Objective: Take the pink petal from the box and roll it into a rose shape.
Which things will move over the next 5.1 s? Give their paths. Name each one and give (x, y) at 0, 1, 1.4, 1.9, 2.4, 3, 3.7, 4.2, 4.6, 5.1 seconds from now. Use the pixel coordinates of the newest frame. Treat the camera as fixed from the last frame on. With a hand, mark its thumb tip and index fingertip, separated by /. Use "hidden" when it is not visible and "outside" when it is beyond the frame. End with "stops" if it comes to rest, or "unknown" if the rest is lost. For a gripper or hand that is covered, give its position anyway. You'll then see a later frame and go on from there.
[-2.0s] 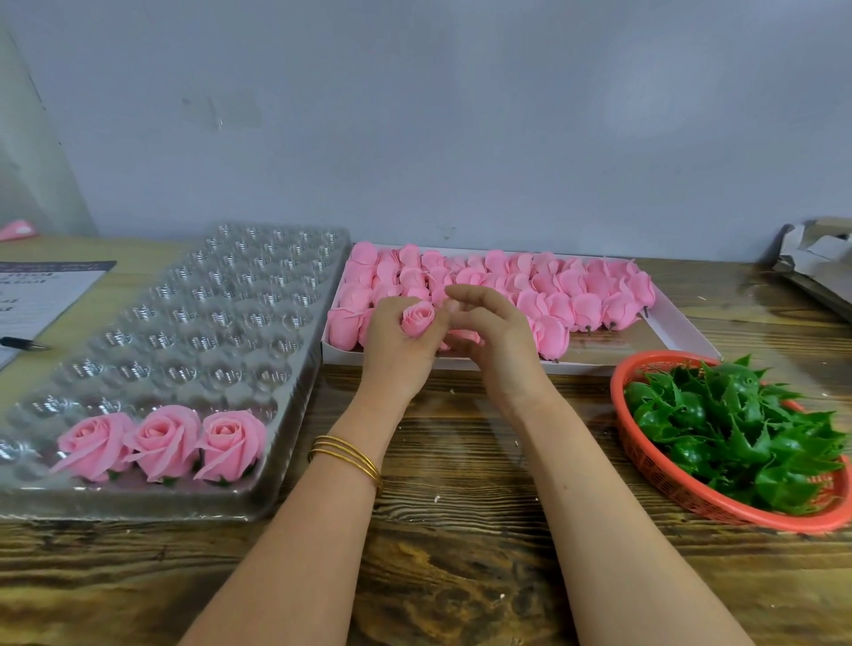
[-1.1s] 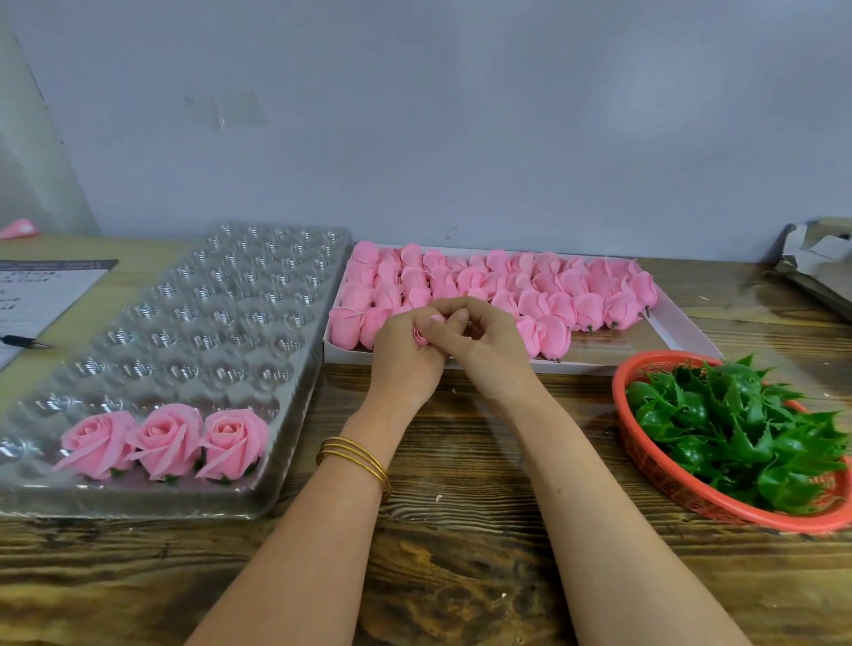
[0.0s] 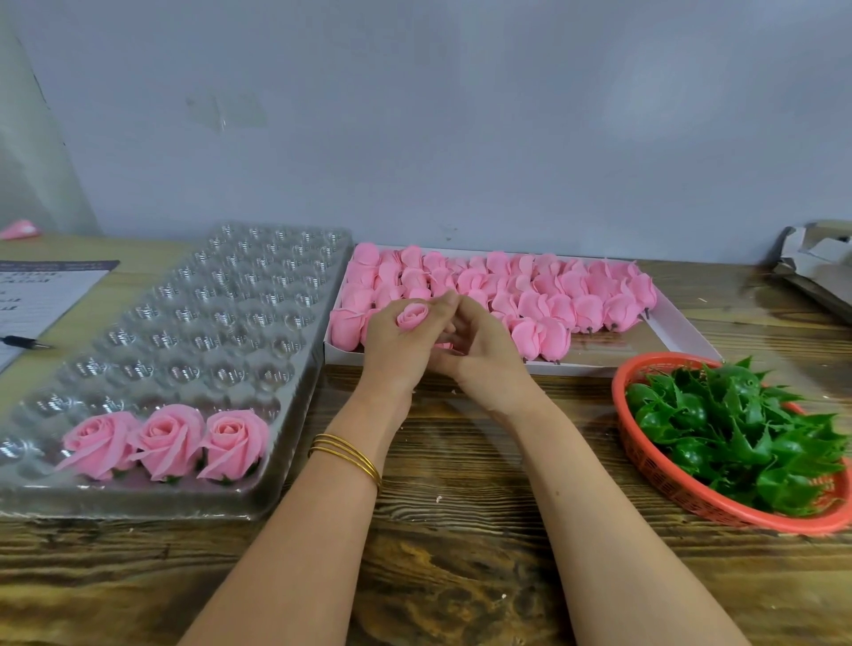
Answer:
pink rose bud: (411, 317) (413, 317) (408, 314) (415, 317) (409, 313) (414, 318) (415, 319) (414, 320) (423, 332) (423, 331)
left hand: (453, 295)/(453, 315) (454, 296)/(457, 321) (441, 279)/(456, 317) (457, 304)/(462, 326) (442, 280)/(456, 316) (455, 298)/(463, 321) (456, 299)/(456, 324) (448, 291)/(460, 320) (461, 308)/(466, 330) (459, 308)/(451, 346)
right hand: (417, 357)/(420, 316) (424, 358)/(422, 302) (412, 362)/(417, 307) (419, 355)/(419, 306) (413, 360)/(418, 311) (429, 353)/(423, 311) (424, 348)/(426, 305) (444, 327)/(441, 290) (428, 314)/(430, 300) (426, 322)/(427, 306)

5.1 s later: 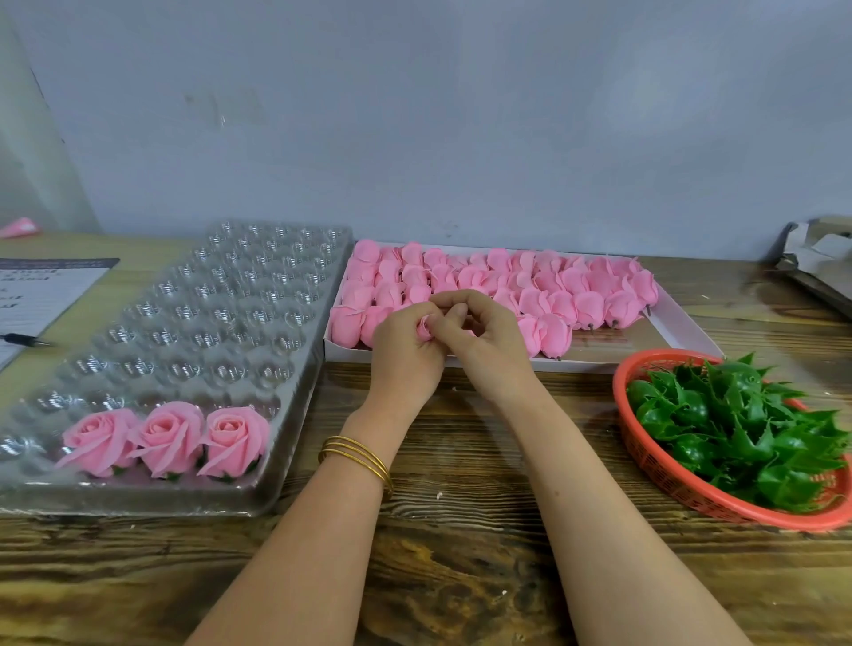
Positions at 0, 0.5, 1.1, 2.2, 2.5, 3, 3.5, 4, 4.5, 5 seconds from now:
pink rose bud: (423, 328) (425, 329) (423, 327) (406, 312) stops
left hand: (459, 305)/(452, 342) (463, 304)/(468, 311) (454, 304)/(465, 313) (444, 283)/(448, 320) (435, 273)/(434, 329) (446, 277)/(445, 327) (435, 272)/(435, 327) (451, 275)/(455, 319) (433, 269)/(437, 325) (446, 278)/(454, 308)
right hand: (427, 319)/(427, 303) (429, 311)/(425, 306) (430, 309)/(428, 308) (415, 348)/(406, 317) (418, 355)/(414, 337) (415, 348)/(410, 319) (412, 358)/(411, 331) (417, 349)/(408, 323) (412, 357)/(417, 322) (415, 343)/(412, 331)

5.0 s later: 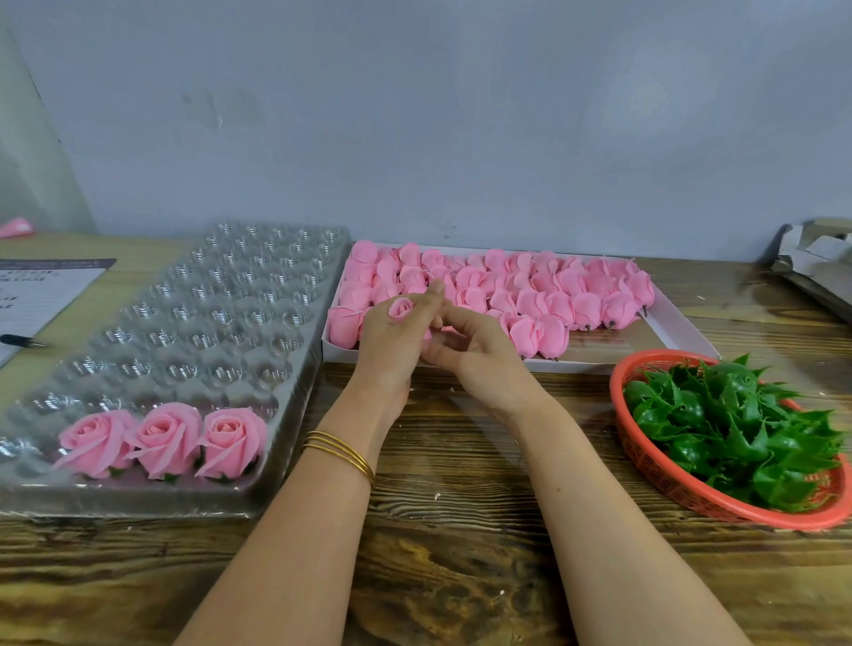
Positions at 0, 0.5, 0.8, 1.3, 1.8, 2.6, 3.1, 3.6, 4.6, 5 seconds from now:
pink rose bud: (401, 309) (399, 310) (399, 309) (392, 308) (423, 327) (419, 329) (392, 310) (395, 309) (400, 309) (402, 308)
left hand: (444, 278)/(452, 308) (432, 278)/(435, 323) (438, 278)/(450, 309) (418, 277)/(436, 314) (459, 302)/(473, 310) (454, 301)/(470, 317) (418, 275)/(431, 313) (437, 277)/(453, 304) (447, 279)/(457, 302) (442, 283)/(454, 301)
right hand: (413, 344)/(410, 331) (402, 357)/(416, 322) (409, 349)/(410, 327) (436, 313)/(437, 306) (424, 311)/(428, 309) (421, 315)/(423, 311) (413, 358)/(412, 324) (413, 345)/(414, 319) (413, 342)/(410, 319) (411, 348)/(410, 327)

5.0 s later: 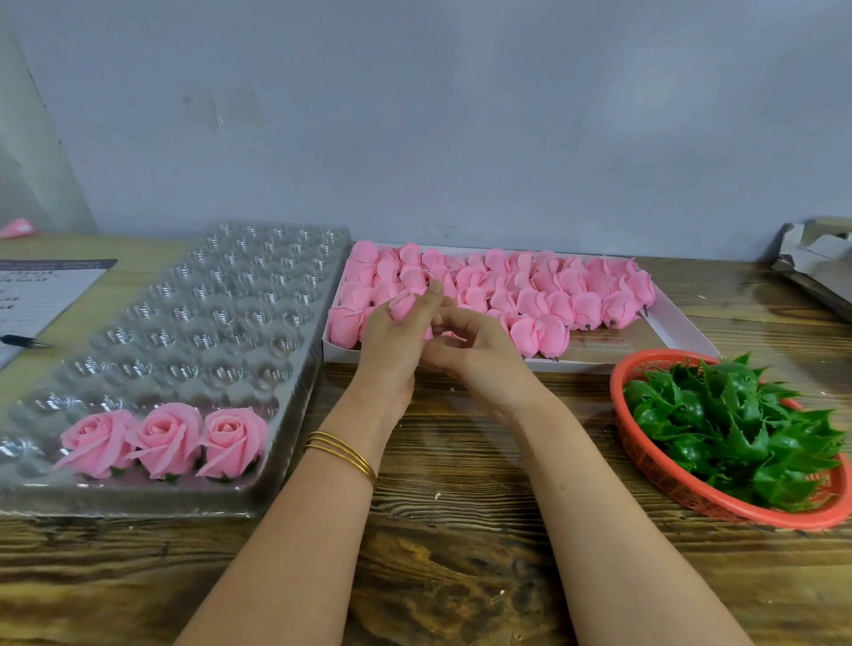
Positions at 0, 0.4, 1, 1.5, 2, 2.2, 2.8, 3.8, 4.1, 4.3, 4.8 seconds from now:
pink rose bud: (402, 308) (402, 308) (399, 309) (405, 309) (420, 315) (423, 322) (424, 329) (397, 310) (406, 309) (405, 309) (398, 308)
left hand: (442, 283)/(454, 301) (444, 284)/(455, 307) (440, 278)/(424, 299) (452, 288)/(443, 300) (454, 300)/(454, 319) (462, 304)/(480, 294) (467, 308)/(479, 304) (434, 276)/(425, 302) (449, 271)/(417, 306) (451, 270)/(416, 305) (434, 280)/(429, 320)
right hand: (411, 348)/(410, 327) (412, 351)/(417, 324) (407, 359)/(414, 329) (415, 342)/(407, 335) (441, 304)/(432, 307) (429, 306)/(428, 310) (425, 315)/(427, 312) (424, 331)/(418, 314) (412, 355)/(421, 328) (412, 355)/(423, 334) (414, 344)/(413, 340)

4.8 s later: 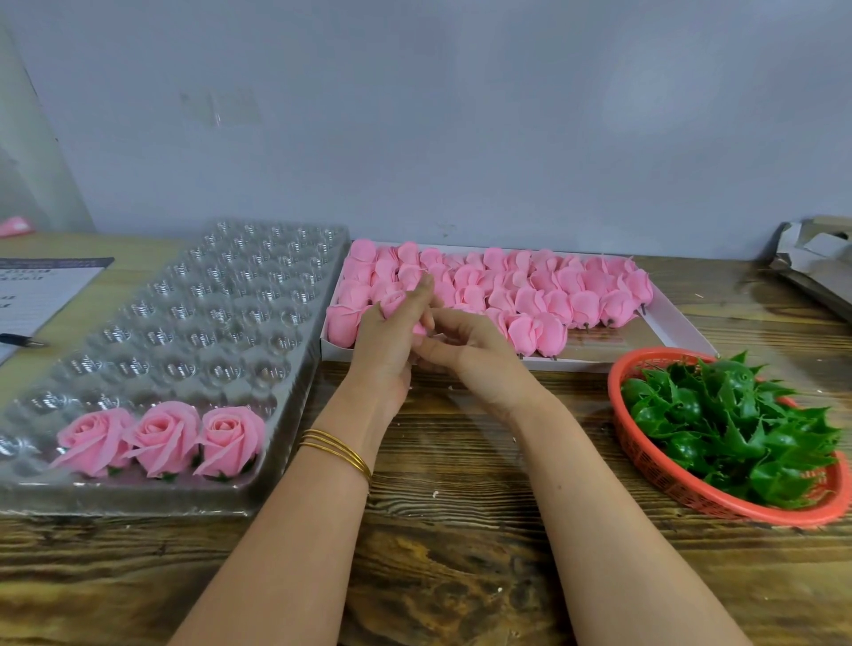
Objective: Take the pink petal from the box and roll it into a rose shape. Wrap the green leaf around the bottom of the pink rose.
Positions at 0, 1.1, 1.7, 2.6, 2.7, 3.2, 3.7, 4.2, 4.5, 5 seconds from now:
red basket of green leaves: (729, 433) (729, 433) (729, 433) hidden hidden hidden (701, 424) stops
right hand: (411, 342)/(411, 339) (431, 336)/(423, 319) (635, 282)/(626, 252) unknown

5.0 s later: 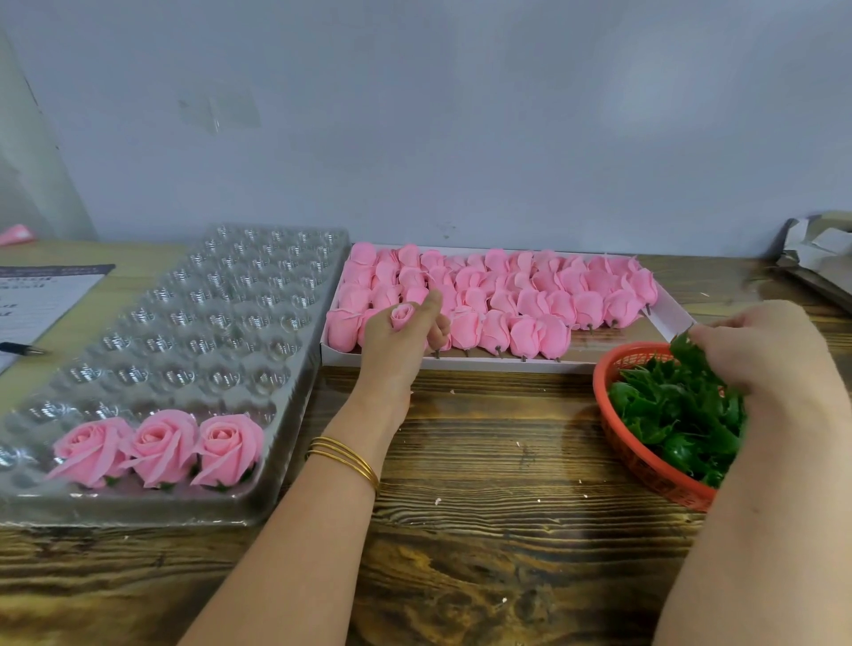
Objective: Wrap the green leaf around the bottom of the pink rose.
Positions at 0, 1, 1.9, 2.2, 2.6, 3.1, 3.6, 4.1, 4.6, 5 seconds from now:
pink rose bud: (402, 316) (402, 316) (402, 315) (402, 315) (400, 316) (394, 314) (398, 314) (381, 313) (374, 311) (374, 312)
green plastic leaf base: hidden hidden (545, 288) (483, 314) (464, 321) (448, 329) (465, 329) (444, 333) (443, 330) (431, 328)
left hand: (436, 292)/(447, 337) (435, 291)/(445, 335) (434, 290)/(447, 335) (434, 290)/(449, 331) (434, 291)/(443, 334) (428, 287)/(437, 331) (430, 288)/(442, 329) (410, 284)/(421, 320) (405, 284)/(414, 322) (405, 281)/(407, 321)
right hand: (696, 337)/(695, 345) (662, 364)/(651, 346) (517, 290)/(520, 270) (452, 316)/(456, 299) (432, 328)/(442, 299) (456, 319)/(438, 306) (456, 330)/(449, 304) (445, 336)/(436, 313) (418, 329)/(431, 317) (414, 336)/(417, 319)

